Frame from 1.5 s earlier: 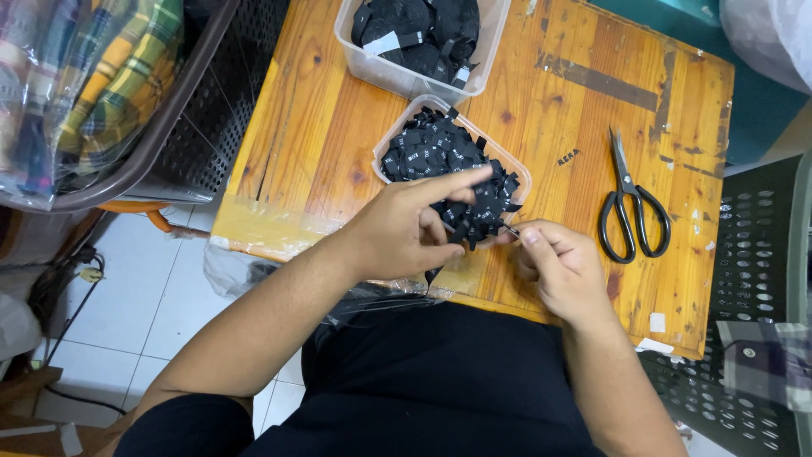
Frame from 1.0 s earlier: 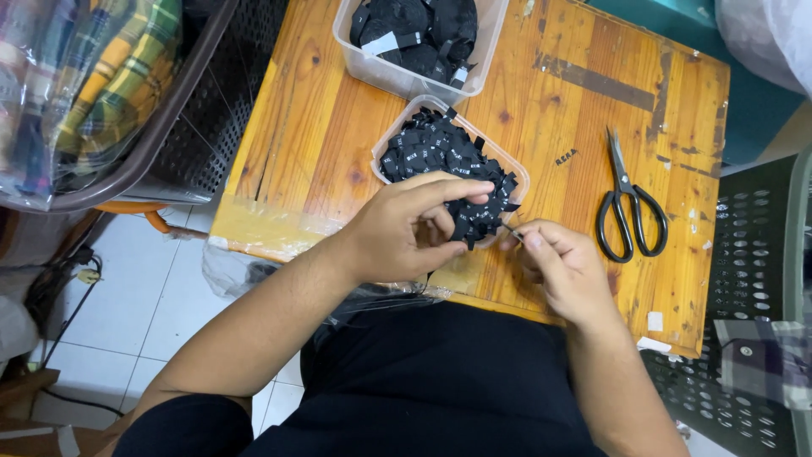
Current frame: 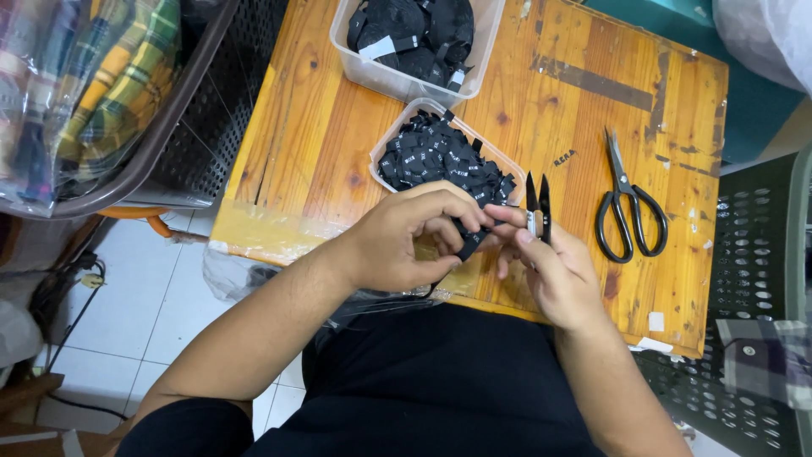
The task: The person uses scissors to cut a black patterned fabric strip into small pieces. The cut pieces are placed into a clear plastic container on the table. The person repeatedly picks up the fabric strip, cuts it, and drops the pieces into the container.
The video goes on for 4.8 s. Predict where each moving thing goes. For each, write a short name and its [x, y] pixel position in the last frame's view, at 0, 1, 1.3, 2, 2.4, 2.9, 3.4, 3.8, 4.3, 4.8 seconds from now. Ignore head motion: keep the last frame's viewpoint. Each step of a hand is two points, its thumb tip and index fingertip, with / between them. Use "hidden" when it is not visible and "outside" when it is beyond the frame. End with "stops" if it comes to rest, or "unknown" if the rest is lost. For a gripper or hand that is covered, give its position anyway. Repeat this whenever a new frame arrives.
small black thread snips: [539, 218] [540, 233] [538, 236] [513, 243] [512, 242] [517, 242] [562, 224] [554, 223] [542, 226] [521, 231]
left hand: [460, 258]/[476, 230] [449, 271]/[488, 223] [446, 264]/[485, 210] [446, 264]/[484, 206] [448, 265]/[488, 209] [456, 245]/[486, 196] [454, 245]/[487, 191] [457, 245]/[474, 169] [476, 263]/[487, 204] [461, 234]/[463, 240]
right hand: [520, 235]/[496, 209] [517, 241]/[499, 202] [558, 242]/[519, 243] [530, 246]/[505, 255] [524, 245]/[501, 254] [532, 247]/[504, 256] [531, 233]/[539, 239] [514, 233]/[539, 241] [485, 237]/[528, 243] [538, 235]/[503, 247]

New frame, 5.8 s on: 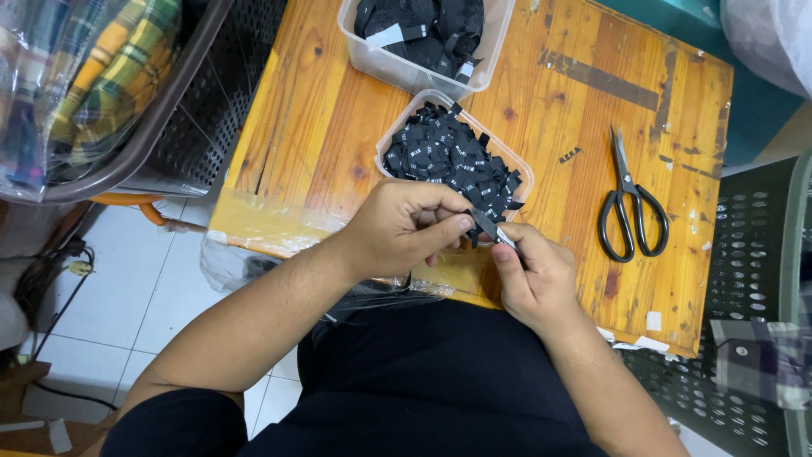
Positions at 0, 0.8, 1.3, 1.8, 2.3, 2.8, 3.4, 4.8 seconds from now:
small black thread snips: [499, 235] [497, 236] [498, 248] [521, 243] [506, 242] [504, 245] stops
left hand: [467, 220]/[478, 221] [466, 217]/[476, 221] [472, 228]/[477, 232] [475, 222]/[482, 223] [475, 218]/[479, 225] [474, 222]/[476, 235] stops
right hand: [498, 235]/[483, 234] [496, 238]/[482, 238] [488, 253]/[484, 245] [526, 249]/[505, 245] [506, 246]/[496, 249] [504, 251]/[494, 249] stops

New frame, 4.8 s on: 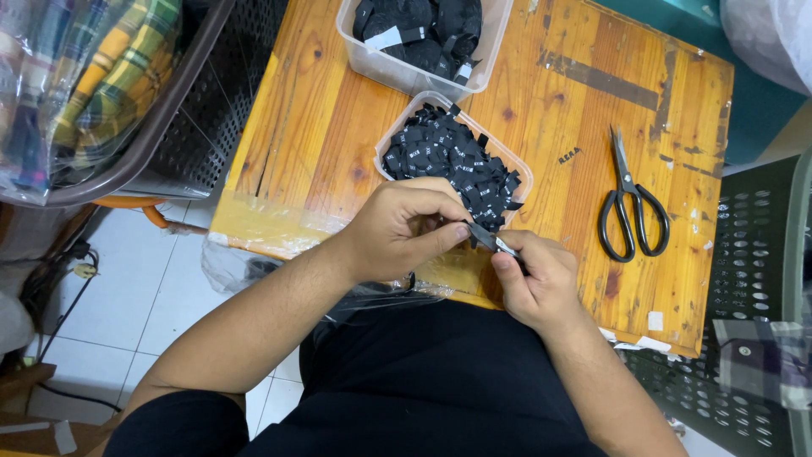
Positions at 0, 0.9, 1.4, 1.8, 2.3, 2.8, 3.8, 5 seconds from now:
small black thread snips: [499, 245] [578, 214] [529, 241] [505, 244] [498, 244] [497, 244] [515, 230] [543, 231]
black printed fabric strip: [467, 228] [416, 274] [430, 265] [439, 269] [439, 271] [439, 272] [444, 266] [473, 236]
left hand: [471, 226]/[470, 238] [464, 219]/[480, 179] [462, 231]/[478, 201] [467, 247]/[485, 206] [467, 249]/[486, 209] [465, 249]/[487, 209] [461, 243]/[485, 180] [484, 249]/[501, 200]
right hand: [498, 250]/[487, 249] [597, 220]/[557, 216] [549, 243]/[516, 254] [522, 244]/[494, 259] [514, 245]/[488, 264] [512, 247]/[489, 266] [528, 232]/[498, 242] [485, 247]/[529, 260]

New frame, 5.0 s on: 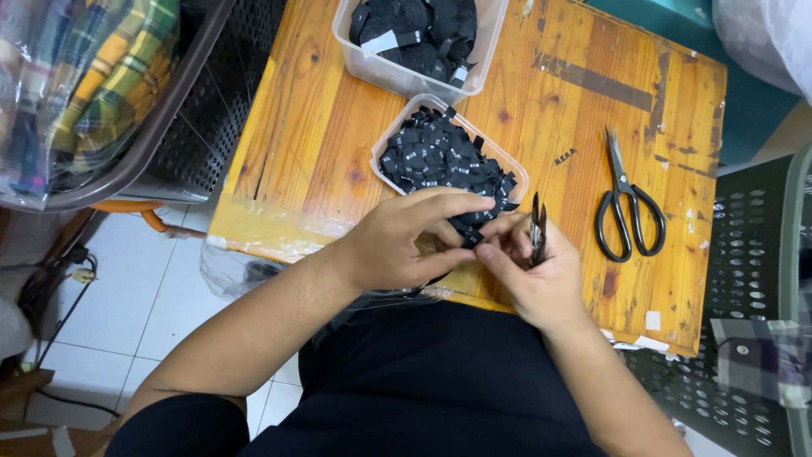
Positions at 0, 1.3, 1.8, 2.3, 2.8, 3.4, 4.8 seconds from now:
small black thread snips: [538, 231] [563, 220] [511, 261] [501, 235] [514, 241] [517, 223] [495, 230]
black printed fabric strip: [468, 237] [483, 245] [476, 228] [453, 260] [462, 276] [462, 275] [466, 245]
left hand: [479, 249]/[494, 200] [483, 247]/[509, 238] [473, 241]/[492, 209] [468, 235]/[479, 204] [481, 241]/[489, 204] [472, 238]/[474, 197] [469, 249]/[486, 216]
right hand: [481, 248]/[524, 261] [574, 223]/[548, 250] [529, 261]/[496, 261] [514, 235]/[490, 238] [518, 234]/[501, 245] [532, 219]/[501, 230] [510, 230]/[483, 239]

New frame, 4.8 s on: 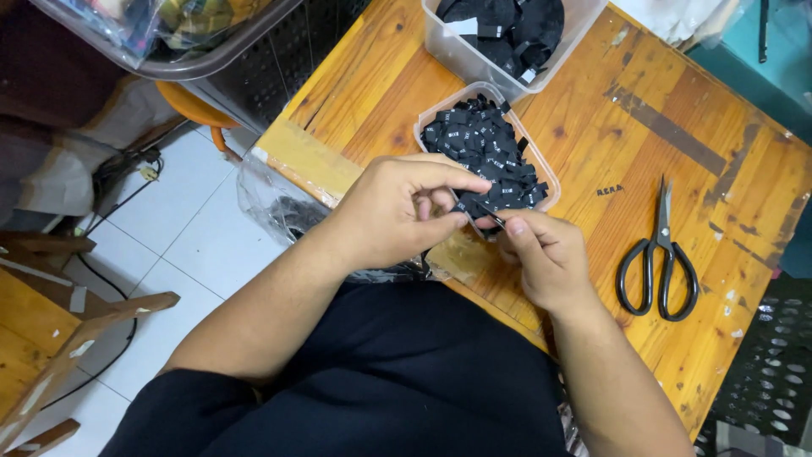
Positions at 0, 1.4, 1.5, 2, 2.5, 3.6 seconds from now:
small black thread snips: [497, 220] [490, 223] [491, 221] [493, 218] [508, 207] [557, 179]
black printed fabric strip: [457, 211] [462, 212] [463, 211] [466, 212] [445, 239] [456, 230]
left hand: [459, 216]/[485, 187] [464, 223]/[489, 186] [465, 221]/[488, 187] [466, 222]/[494, 187] [478, 211]/[507, 175] [494, 194]/[509, 164]
right hand: [511, 223]/[483, 225] [504, 224]/[484, 229] [505, 222]/[484, 229] [507, 220]/[486, 227] [522, 208]/[502, 214] [573, 183]/[537, 187]

